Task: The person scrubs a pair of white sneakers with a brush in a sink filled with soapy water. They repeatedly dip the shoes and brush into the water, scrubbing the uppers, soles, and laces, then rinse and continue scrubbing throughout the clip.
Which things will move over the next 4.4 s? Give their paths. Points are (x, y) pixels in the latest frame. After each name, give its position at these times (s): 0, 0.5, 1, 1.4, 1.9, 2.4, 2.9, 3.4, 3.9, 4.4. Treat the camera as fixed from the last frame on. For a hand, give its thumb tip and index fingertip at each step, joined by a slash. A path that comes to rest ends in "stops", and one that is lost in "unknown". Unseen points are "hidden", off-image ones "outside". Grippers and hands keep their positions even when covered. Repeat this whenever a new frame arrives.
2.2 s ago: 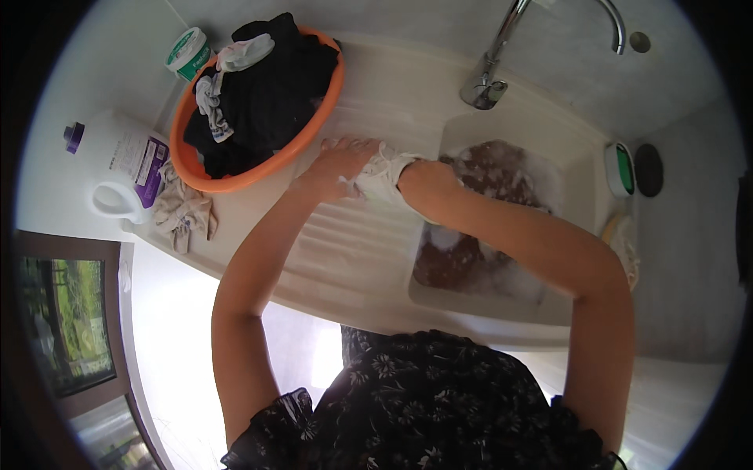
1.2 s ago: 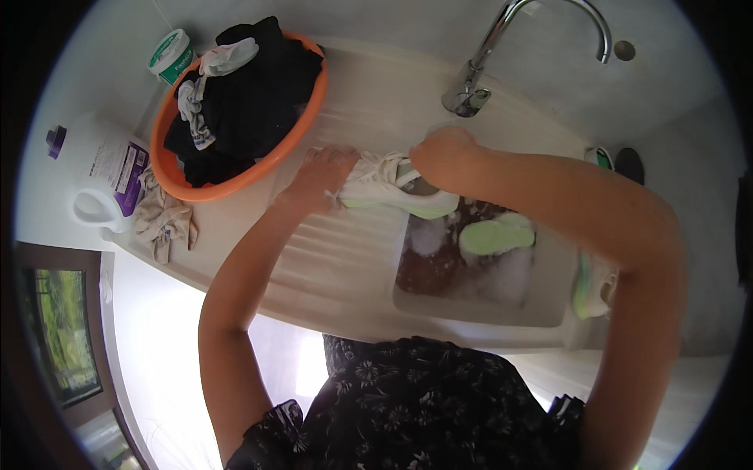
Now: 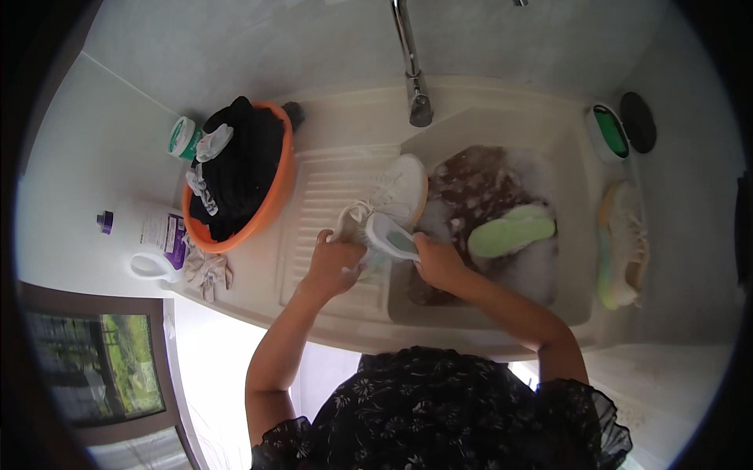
white sneaker with pastel sole: (384, 208) (377, 212) (356, 169) (369, 136) (351, 145) stops
white sneaker with pastel sole: (622, 246) (622, 246) (622, 246) (622, 246) (619, 234) (403, 240) (336, 245) (349, 242) (364, 241) (373, 239)
white and green scrub brush: (394, 239) (407, 179) (490, 195) (516, 229) (643, 329) (558, 242) (408, 210) (380, 224) (373, 226) (415, 193)
left hand: (358, 265)/(357, 257) (349, 264)/(346, 258) (338, 206)/(333, 208) (373, 172)/(372, 160) (615, 285)/(618, 280) (384, 287)/(390, 282) (323, 275)/(330, 263) (320, 225)/(345, 223) (314, 218)/(356, 218) (334, 214)/(374, 213)
right hand: (422, 250)/(424, 238) (429, 208)/(430, 200) (504, 227)/(509, 216) (515, 260)/(523, 247) (628, 361)/(612, 324) (555, 268)/(537, 264) (413, 237)/(423, 234) (388, 253)/(403, 244) (392, 242)/(419, 234) (410, 226)/(438, 226)

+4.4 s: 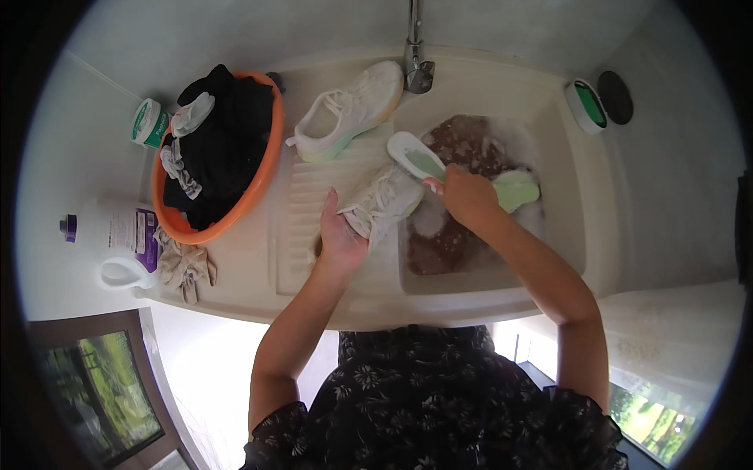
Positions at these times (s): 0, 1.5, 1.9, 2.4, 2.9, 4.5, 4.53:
white sneaker with pastel sole: (374, 209) (384, 209) (379, 202) (379, 200) (384, 193) (381, 197) (378, 200)
white and green scrub brush: (418, 159) (363, 159) (415, 120) (427, 114) (365, 200) (390, 201) (404, 186)
left hand: (331, 186)/(374, 182) (362, 203)/(373, 197) (348, 196)/(364, 189) (341, 189)/(364, 186) (327, 187)/(364, 183) (306, 181)/(370, 182) (306, 181)/(372, 183)
right hand: (416, 192)/(441, 191) (374, 201)/(380, 191) (408, 173)/(416, 162) (428, 156)/(442, 148) (395, 210)/(420, 209) (417, 212)/(438, 211) (418, 211)/(439, 210)

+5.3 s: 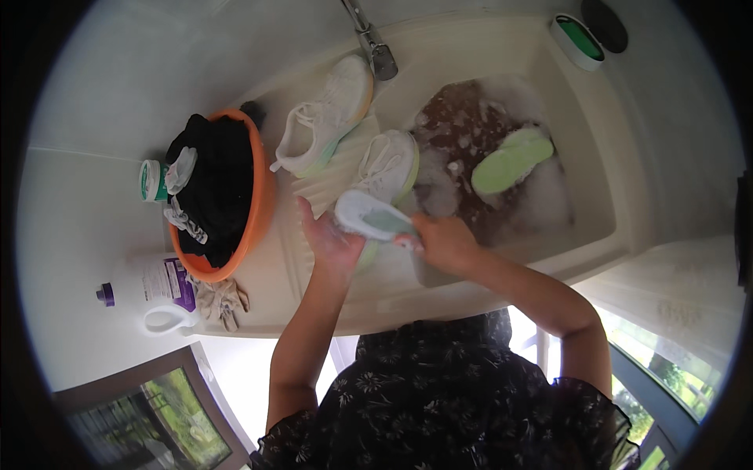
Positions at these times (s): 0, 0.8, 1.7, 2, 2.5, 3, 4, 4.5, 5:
white sneaker with pastel sole: (379, 188) (375, 203) (378, 196) (361, 212) (360, 211) (365, 218) (353, 223) (361, 215) (357, 222)
white and green scrub brush: (376, 219) (413, 177) (354, 215) (391, 163) (390, 151) (359, 163) (361, 149) (416, 154) (407, 157)
left hand: (296, 197)/(354, 181) (298, 199)/(362, 188) (295, 204)/(355, 191) (288, 206)/(353, 193) (320, 214)/(346, 220) (360, 201)/(356, 195) (341, 183)/(350, 166) (360, 215)/(348, 203) (371, 194)/(363, 176)
right hand: (402, 242)/(422, 227) (432, 200)/(457, 193) (377, 238)/(409, 225) (408, 191)/(438, 184) (405, 194)/(413, 175) (389, 190)/(392, 174) (391, 184)/(389, 170) (418, 199)/(421, 198) (421, 199)/(424, 200)

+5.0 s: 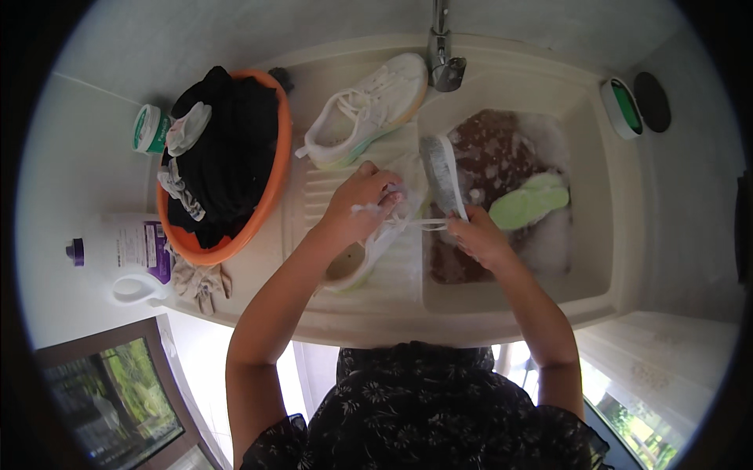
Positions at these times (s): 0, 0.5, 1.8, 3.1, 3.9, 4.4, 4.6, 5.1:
white sneaker with pastel sole: (376, 233) (374, 224) (386, 215) (389, 212) (392, 218) (392, 222) (390, 229) (399, 237)
white and green scrub brush: (444, 177) (468, 168) (384, 228) (434, 169) (435, 229) (408, 206) (430, 192) (461, 196)
left hand: (399, 207)/(394, 186) (357, 189)/(356, 184) (333, 209)/(363, 210) (354, 221)/(376, 199) (373, 212)/(381, 210) (341, 204)/(385, 198) (369, 217)/(404, 209) (363, 224)/(409, 207)
right hand: (448, 224)/(450, 226) (449, 206)/(446, 214) (405, 252)/(431, 247) (445, 196)/(470, 199) (446, 258)/(467, 257) (425, 234)/(453, 230) (437, 228)/(463, 228) (469, 233)/(495, 232)

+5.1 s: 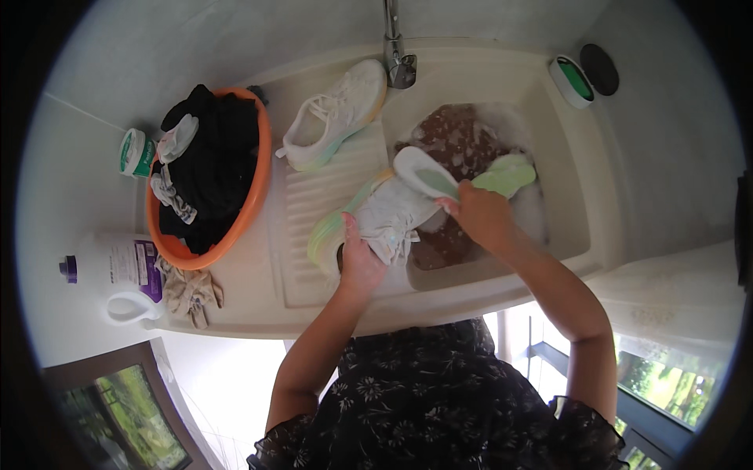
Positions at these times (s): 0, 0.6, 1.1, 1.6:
white sneaker with pastel sole: (376, 221) (368, 230) (380, 237) (377, 253)
white and green scrub brush: (428, 176) (415, 196) (406, 181) (325, 225)
left hand: (341, 210)/(383, 194) (334, 220)/(369, 209) (390, 262)/(383, 237) (382, 244)/(388, 248)
right hand: (440, 207)/(466, 206) (435, 223)/(465, 217) (421, 198)/(456, 192) (353, 225)/(387, 201)

